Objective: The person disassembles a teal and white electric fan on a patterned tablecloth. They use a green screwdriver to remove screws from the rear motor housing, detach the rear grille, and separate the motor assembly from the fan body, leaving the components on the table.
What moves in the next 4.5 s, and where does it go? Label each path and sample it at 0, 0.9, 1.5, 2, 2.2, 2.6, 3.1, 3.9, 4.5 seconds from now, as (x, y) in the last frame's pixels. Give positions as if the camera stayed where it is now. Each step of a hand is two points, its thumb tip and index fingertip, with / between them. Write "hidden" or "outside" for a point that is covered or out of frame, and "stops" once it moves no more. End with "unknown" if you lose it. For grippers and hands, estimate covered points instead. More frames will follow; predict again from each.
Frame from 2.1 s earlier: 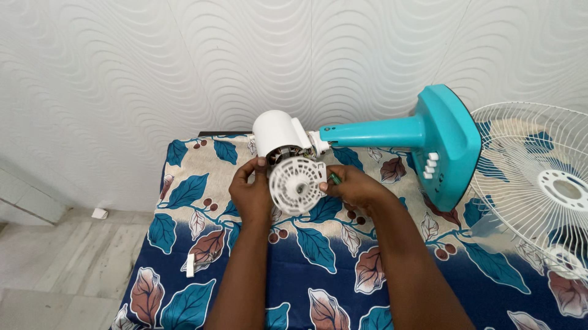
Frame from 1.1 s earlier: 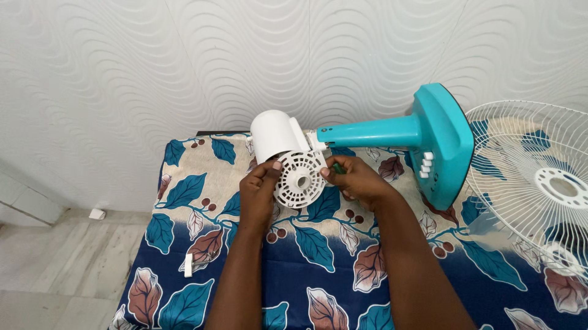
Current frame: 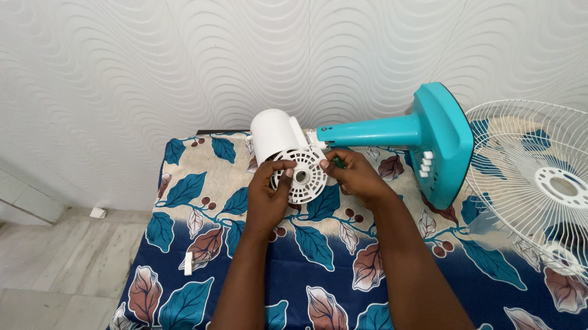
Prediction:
round white slotted motor cover: (300, 176) (301, 174) (294, 180) (284, 198) (286, 198) (286, 200) (295, 196) (299, 203) (315, 187)
green screwdriver: (338, 162) (338, 160) (331, 163) (322, 173) (323, 173) (322, 176) (331, 189) (315, 244) (315, 244)
left hand: (292, 171)/(294, 166) (291, 171)/(290, 166) (280, 181)/(280, 176) (220, 238)/(220, 234) (211, 247)/(212, 241) (215, 243)/(209, 239) (259, 186)/(256, 186) (271, 186)/(276, 193) (300, 207)/(291, 197)
right hand: (320, 163)/(321, 168) (323, 158)/(323, 163) (315, 162)/(316, 168) (302, 175)/(304, 183) (304, 177)/(306, 183) (303, 181)/(305, 187) (311, 171)/(314, 177) (304, 176)/(310, 192) (326, 160)/(318, 173)

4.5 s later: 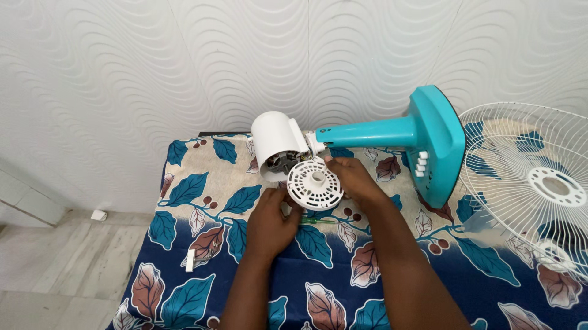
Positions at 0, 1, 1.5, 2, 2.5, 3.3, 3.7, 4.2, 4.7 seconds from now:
round white slotted motor cover: (315, 185) (318, 185) (317, 185) (318, 184) (318, 185) (316, 183) (316, 184) (319, 181) (357, 191)
left hand: (300, 204)/(292, 195) (317, 211)/(303, 211) (316, 211)/(302, 215) (316, 209)/(301, 214) (315, 209)/(300, 213) (312, 206)/(303, 209) (313, 207)/(302, 207) (310, 203)/(299, 208) (327, 196)/(326, 199)
right hand: (326, 158)/(319, 172) (328, 161)/(323, 175) (327, 159)/(321, 174) (328, 159)/(321, 172) (329, 161)/(322, 173) (330, 160)/(323, 172) (330, 160)/(325, 175) (340, 165)/(337, 174) (388, 197)/(378, 205)

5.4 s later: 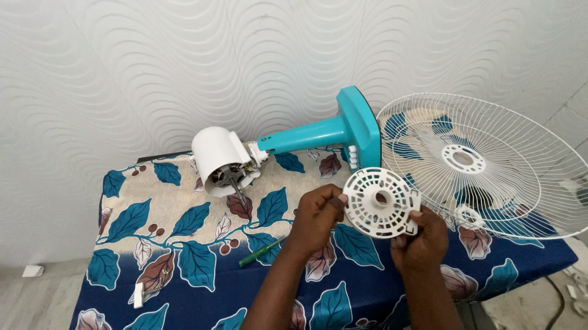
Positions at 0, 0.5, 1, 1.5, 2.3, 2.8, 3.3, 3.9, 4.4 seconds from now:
round white slotted motor cover: (379, 203) (421, 190) (437, 193) (438, 195) (443, 178) stops
green screwdriver: (262, 251) (262, 251) (262, 251) (262, 251) (262, 251) (262, 251) (254, 231) (271, 176) (251, 190)
left hand: (343, 196)/(345, 209) (384, 191)/(388, 204) (391, 190)/(389, 205) (392, 193)/(393, 206) (362, 185)/(363, 199) (289, 165)/(291, 174) (198, 171)/(205, 179) (204, 167)/(199, 163) (214, 165)/(199, 167)
right hand: (420, 212)/(408, 215) (449, 209)/(435, 209) (449, 199)/(431, 203) (434, 192)/(420, 204) (428, 183)/(420, 177) (295, 250)/(293, 234) (263, 236)/(260, 227) (256, 179)/(260, 184) (237, 195)/(238, 197)

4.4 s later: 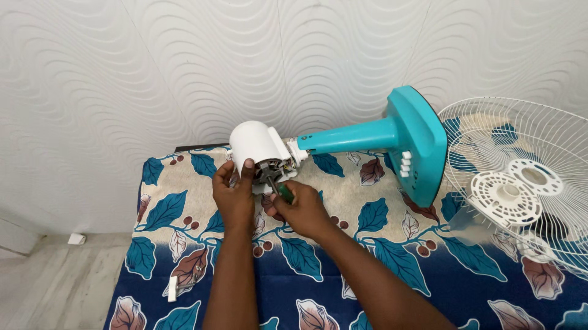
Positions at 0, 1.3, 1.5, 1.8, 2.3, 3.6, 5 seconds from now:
green screwdriver: (286, 192) (330, 165) (321, 161) (325, 157) (329, 158) (323, 157) (322, 158)
white cylindrical motor housing: (258, 147) (258, 151) (259, 150) (258, 151) (258, 153) (255, 162) (249, 162)
teal fan body with motor: (379, 135) (381, 136) (381, 135) (381, 135) (388, 136) stops
left hand: (250, 163)/(234, 163) (250, 165)/(231, 161) (251, 165)/(232, 160) (250, 165)/(232, 159) (247, 167)/(227, 161) (248, 164)/(240, 164) (244, 164)/(206, 174)
right hand: (271, 196)/(272, 198) (312, 166)/(310, 169) (304, 163)/(303, 169) (309, 158)/(308, 162) (305, 160)/(314, 153) (304, 153)/(301, 157) (306, 149)/(304, 150)

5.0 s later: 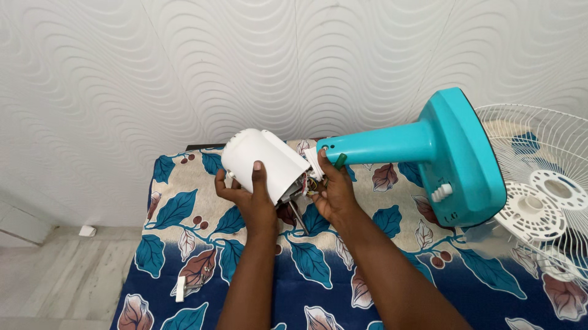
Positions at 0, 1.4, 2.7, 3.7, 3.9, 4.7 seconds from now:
white cylindrical motor housing: (264, 163) (263, 169) (258, 169) (261, 168) (263, 169) (248, 168)
left hand: (259, 165)/(220, 173) (213, 175)/(251, 158) (210, 181)/(246, 156) (210, 174)/(239, 153) (237, 166)/(237, 160) (228, 162)/(227, 156)

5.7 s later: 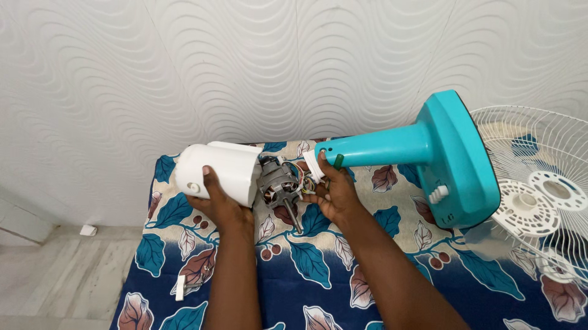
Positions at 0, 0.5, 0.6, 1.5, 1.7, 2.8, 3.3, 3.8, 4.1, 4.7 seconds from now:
green screwdriver: (338, 162) (341, 160) (339, 160) (340, 159) (341, 159) (340, 160) (337, 167) (295, 194) (276, 213) (277, 201)
white cylindrical motor housing: (219, 172) (216, 175) (217, 175) (222, 170) (224, 171) (220, 174) (211, 179) (206, 180) (209, 180) (214, 179)
left hand: (205, 166)/(191, 170) (195, 173)/(192, 169) (195, 174)/(194, 169) (217, 171)/(173, 155) (190, 176)/(175, 154) (182, 178)/(184, 159) (164, 184)/(187, 159) (157, 195)/(181, 162) (158, 191)/(186, 160) (166, 185)/(189, 153)
right hand: (322, 151)/(305, 162) (323, 153)/(314, 163) (321, 155)/(314, 164) (323, 157)/(316, 164) (322, 156)/(315, 164) (322, 157)/(316, 164) (324, 160)/(334, 178) (275, 196)/(291, 209) (258, 226)/(272, 200) (276, 212)/(281, 200)

